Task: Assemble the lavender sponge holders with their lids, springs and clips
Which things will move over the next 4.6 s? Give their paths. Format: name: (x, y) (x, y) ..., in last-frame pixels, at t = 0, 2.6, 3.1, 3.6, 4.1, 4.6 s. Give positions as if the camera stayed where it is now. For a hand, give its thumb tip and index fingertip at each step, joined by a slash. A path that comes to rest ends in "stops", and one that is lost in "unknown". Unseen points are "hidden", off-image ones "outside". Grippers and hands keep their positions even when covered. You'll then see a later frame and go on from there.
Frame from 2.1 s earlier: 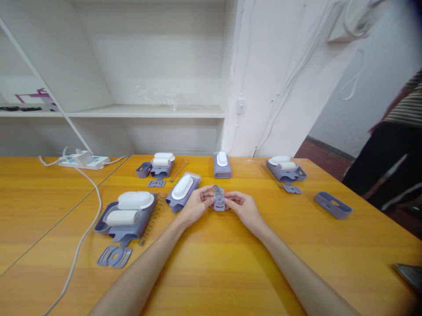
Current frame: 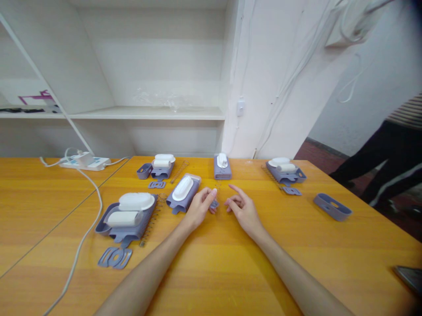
lavender slotted clip plate: (214, 205) (295, 193) (237, 201) (234, 199) (249, 191) (271, 188)
metal coil spring: (220, 176) (311, 194) (249, 191) (251, 191) (236, 198) (245, 194)
lavender oval end cap: (332, 207) hidden (240, 192) (224, 204) (222, 200) (216, 194)
left hand: (216, 191)/(217, 199) (219, 195)/(218, 203) (221, 199)/(219, 196) (231, 217)/(227, 194) (228, 211)/(226, 196) (219, 196)/(216, 188)
right hand: (228, 199)/(228, 187) (315, 195)/(314, 188) (245, 188)/(244, 185) (233, 191)/(240, 190) (235, 189)/(235, 183) (251, 184)/(242, 188)

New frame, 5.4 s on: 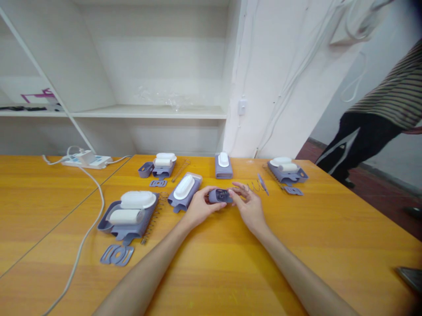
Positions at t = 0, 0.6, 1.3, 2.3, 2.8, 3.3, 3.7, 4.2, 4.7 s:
lavender slotted clip plate: (263, 184) (263, 183) (257, 192) (262, 196) (278, 194) (278, 177) (225, 153) (218, 170) (226, 181)
metal coil spring: (243, 189) (243, 189) (241, 194) (246, 193) (259, 190) (258, 180) (229, 172) (234, 182) (242, 184)
lavender oval end cap: (220, 196) (221, 196) (219, 197) (221, 195) (232, 190) (236, 189) (234, 190) (249, 192) (262, 191)
lavender holder with white brush top: (185, 191) (185, 191) (185, 191) (185, 191) (185, 191) (185, 193) (187, 192) (195, 187) (214, 191)
left hand: (226, 205)/(221, 191) (227, 205)/(222, 192) (227, 207)/(223, 193) (225, 199)/(222, 193) (217, 196)/(216, 188) (215, 195)/(206, 180) (210, 192)/(206, 181) (210, 192)/(208, 184) (207, 200)/(216, 185)
right hand: (232, 191)/(233, 184) (233, 194)/(233, 190) (228, 198)/(228, 196) (229, 197)/(231, 188) (231, 195)/(233, 186) (235, 192)/(236, 184) (234, 192)/(241, 186) (256, 185)/(255, 183) (272, 184)/(267, 184)

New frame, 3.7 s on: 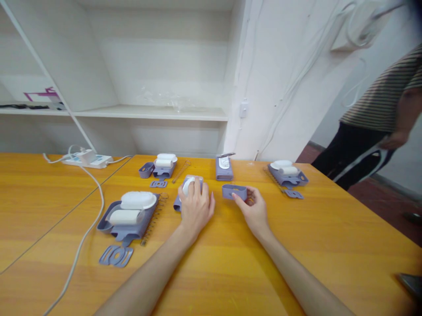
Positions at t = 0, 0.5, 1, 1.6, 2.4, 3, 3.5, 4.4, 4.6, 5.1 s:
lavender slotted clip plate: (226, 155) (219, 172) (226, 183) (230, 180) (229, 182) (230, 184) hidden hidden hidden hidden
metal coil spring: (229, 174) (234, 184) (243, 187) (246, 185) (246, 186) (244, 187) (246, 194) hidden hidden hidden
lavender oval end cap: (234, 192) (250, 195) (263, 194) (265, 193) (266, 194) (264, 193) (262, 194) (247, 197) stops
lavender holder with white brush top: (188, 193) (195, 188) (215, 193) (216, 197) (210, 188) (211, 189) (216, 195) (221, 199) stops
left hand: (211, 194)/(206, 183) (211, 194)/(209, 185) (207, 202)/(216, 187) (223, 208)/(209, 188) (215, 199)/(197, 178) (216, 202)/(199, 179) (218, 208)/(207, 181) (223, 214)/(212, 185) stops
right hand: (235, 194)/(242, 189) (256, 188)/(256, 185) (273, 187)/(268, 187) (274, 186)/(270, 186) (274, 186)/(269, 188) (270, 185)/(266, 187) (267, 185)/(264, 181) (244, 192)/(245, 186) (242, 192)/(242, 187) (239, 194)/(241, 184)

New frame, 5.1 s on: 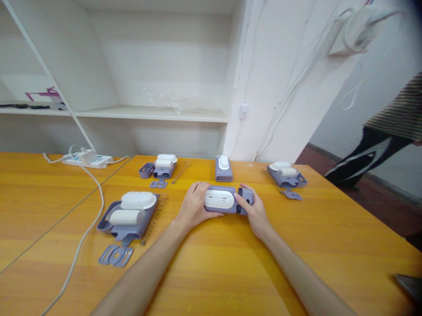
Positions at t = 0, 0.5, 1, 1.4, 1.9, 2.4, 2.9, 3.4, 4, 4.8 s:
lavender holder with white brush top: (221, 200) (221, 201) (222, 202) (224, 204) (224, 204) (223, 203) (222, 203) (222, 203) (219, 203) (259, 214)
left hand: (222, 214)/(213, 185) (222, 213)/(214, 184) (222, 214)/(215, 184) (223, 215)/(217, 186) (225, 218)/(217, 186) (226, 220)/(216, 187) (196, 185)/(198, 192) (195, 184)/(196, 197) stops
right hand: (238, 195)/(241, 185) (238, 195)/(240, 186) (239, 195)/(241, 188) (240, 194)/(239, 190) (243, 195)/(241, 187) (236, 196)/(236, 188) (255, 191)/(251, 194) (256, 192)/(253, 196) (226, 209)/(222, 194) (262, 221)/(262, 197)

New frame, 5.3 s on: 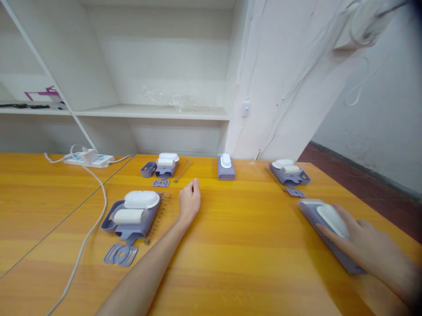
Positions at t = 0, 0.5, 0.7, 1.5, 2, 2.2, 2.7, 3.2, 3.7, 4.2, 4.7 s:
lavender holder with white brush top: (297, 221) (347, 236) (319, 223) stops
white roller: (291, 169) (291, 169) (291, 169) (289, 169) (288, 169) (288, 169) (273, 171) (216, 202) (213, 203) stops
left hand: (197, 181)/(198, 192) (197, 181)/(197, 193) (198, 181)/(197, 193) (197, 181)/(198, 193) (197, 181)/(198, 193) (197, 181)/(198, 193) (199, 181)/(198, 193) (213, 191)/(210, 193) (225, 205)/(222, 194) stops

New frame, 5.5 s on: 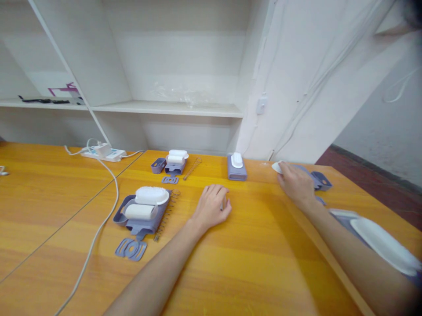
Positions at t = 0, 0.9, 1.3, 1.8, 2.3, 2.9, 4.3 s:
white oval brush lid: (278, 168) (228, 194) (228, 193) (228, 193) (228, 193) (228, 193) (225, 190)
lavender perforated holder body: (303, 173) (303, 173) (303, 173) (299, 178) (298, 177) hidden (243, 225)
metal coil spring: (291, 181) (291, 181) (291, 181) (291, 181) (291, 181) hidden (267, 180)
right hand: (282, 173)/(280, 166) (234, 208)/(228, 188) (267, 179)/(270, 167) (300, 177)/(306, 178) (298, 177)/(305, 174) unknown

